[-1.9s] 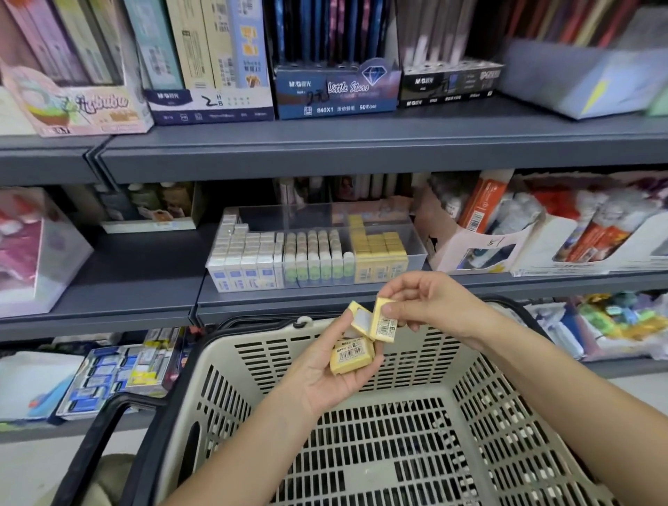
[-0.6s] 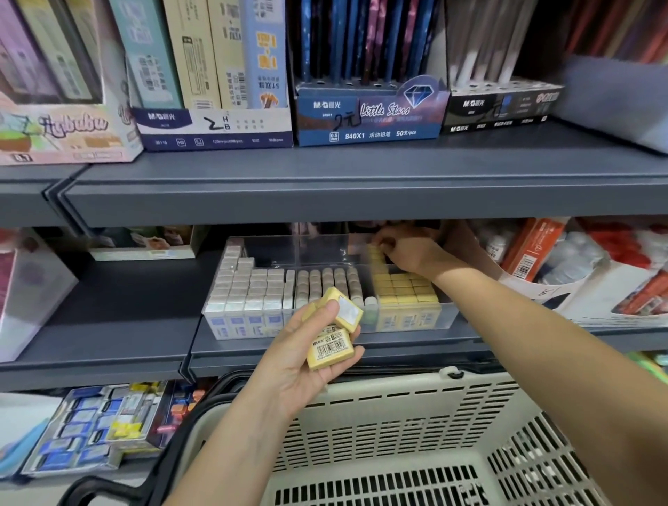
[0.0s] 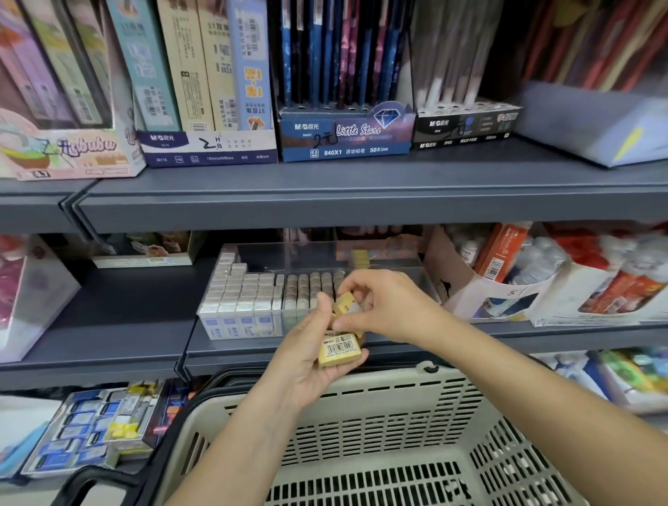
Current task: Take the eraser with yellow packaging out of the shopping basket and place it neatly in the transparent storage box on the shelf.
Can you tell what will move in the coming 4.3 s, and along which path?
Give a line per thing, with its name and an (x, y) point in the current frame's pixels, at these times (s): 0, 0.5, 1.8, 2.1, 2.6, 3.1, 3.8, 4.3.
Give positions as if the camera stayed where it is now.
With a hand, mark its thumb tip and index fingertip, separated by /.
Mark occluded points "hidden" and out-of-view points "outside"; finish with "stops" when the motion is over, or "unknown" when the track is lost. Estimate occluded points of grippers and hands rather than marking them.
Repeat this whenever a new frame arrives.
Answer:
yellow eraser: (347, 305) (374, 286) hidden hidden hidden hidden hidden hidden
yellow eraser: hidden (337, 315) (346, 303) (353, 300) (375, 275) hidden hidden hidden
yellow eraser: (339, 348) (331, 341) (339, 341) (347, 341) (337, 329) (324, 330) (333, 328) (388, 248)
yellow eraser: hidden hidden hidden hidden hidden hidden (322, 344) (324, 321)
left hand: (332, 295)/(354, 310) (334, 298)/(354, 309) (330, 291)/(357, 309) (357, 297)/(367, 306) (338, 294)/(357, 305) (336, 318)/(349, 309) (327, 299)/(342, 303) (328, 317)/(324, 301)
right hand: (329, 323)/(334, 298) (382, 276)/(375, 261) (347, 314)/(347, 289) (352, 317)/(345, 299) (386, 271)/(382, 262) (382, 258)/(372, 263) (334, 320)/(333, 314) (396, 241)/(395, 239)

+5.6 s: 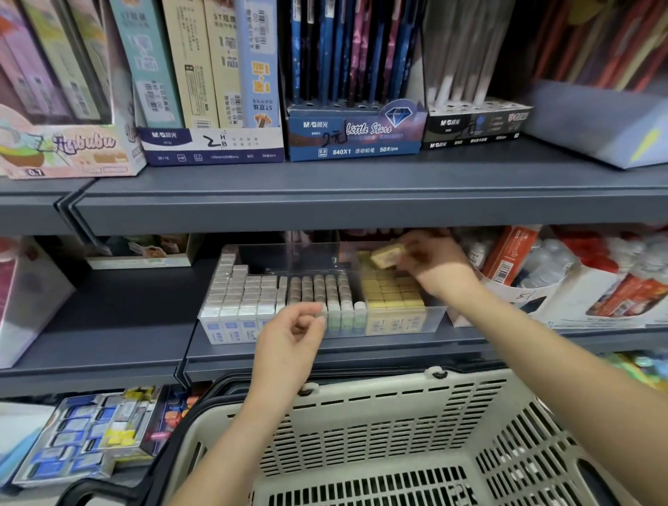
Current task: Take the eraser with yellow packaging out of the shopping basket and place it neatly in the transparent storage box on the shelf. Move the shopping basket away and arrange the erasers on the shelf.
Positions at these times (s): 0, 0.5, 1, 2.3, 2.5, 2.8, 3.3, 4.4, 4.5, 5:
beige shopping basket: (374, 454) (374, 454) (374, 454) (323, 445) (224, 409) outside outside outside outside outside
left hand: (324, 317)/(327, 306) (325, 329)/(330, 322) (313, 338)/(320, 330) outside outside outside unknown
right hand: (397, 259)/(393, 248) (383, 252)/(373, 254) (409, 288)/(397, 273) outside (558, 322)/(535, 228) (112, 310)/(148, 192) outside outside outside outside

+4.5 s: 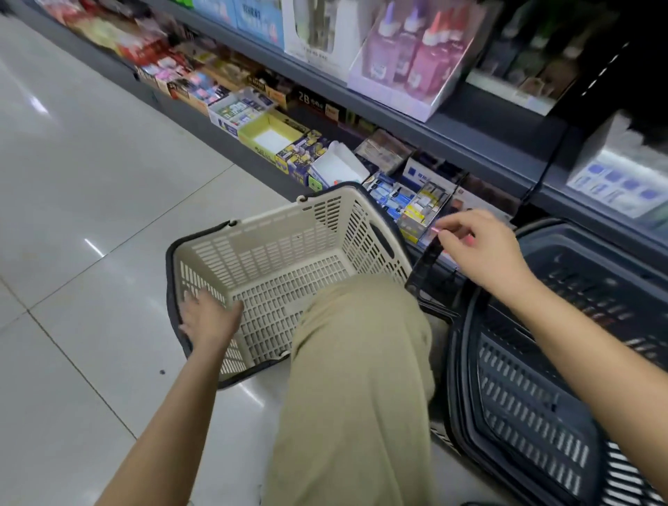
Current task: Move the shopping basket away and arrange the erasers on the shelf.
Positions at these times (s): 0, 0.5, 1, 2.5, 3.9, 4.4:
green and white eraser: hidden hidden outside (642, 387) outside outside
left hand: (240, 295)/(208, 285) (507, 277)/(506, 273) (567, 369)/(559, 356) (611, 373)/(606, 372) outside outside
right hand: (445, 235)/(434, 227) (548, 318)/(541, 303) (597, 427)/(591, 426) (597, 391)/(603, 385) outside outside

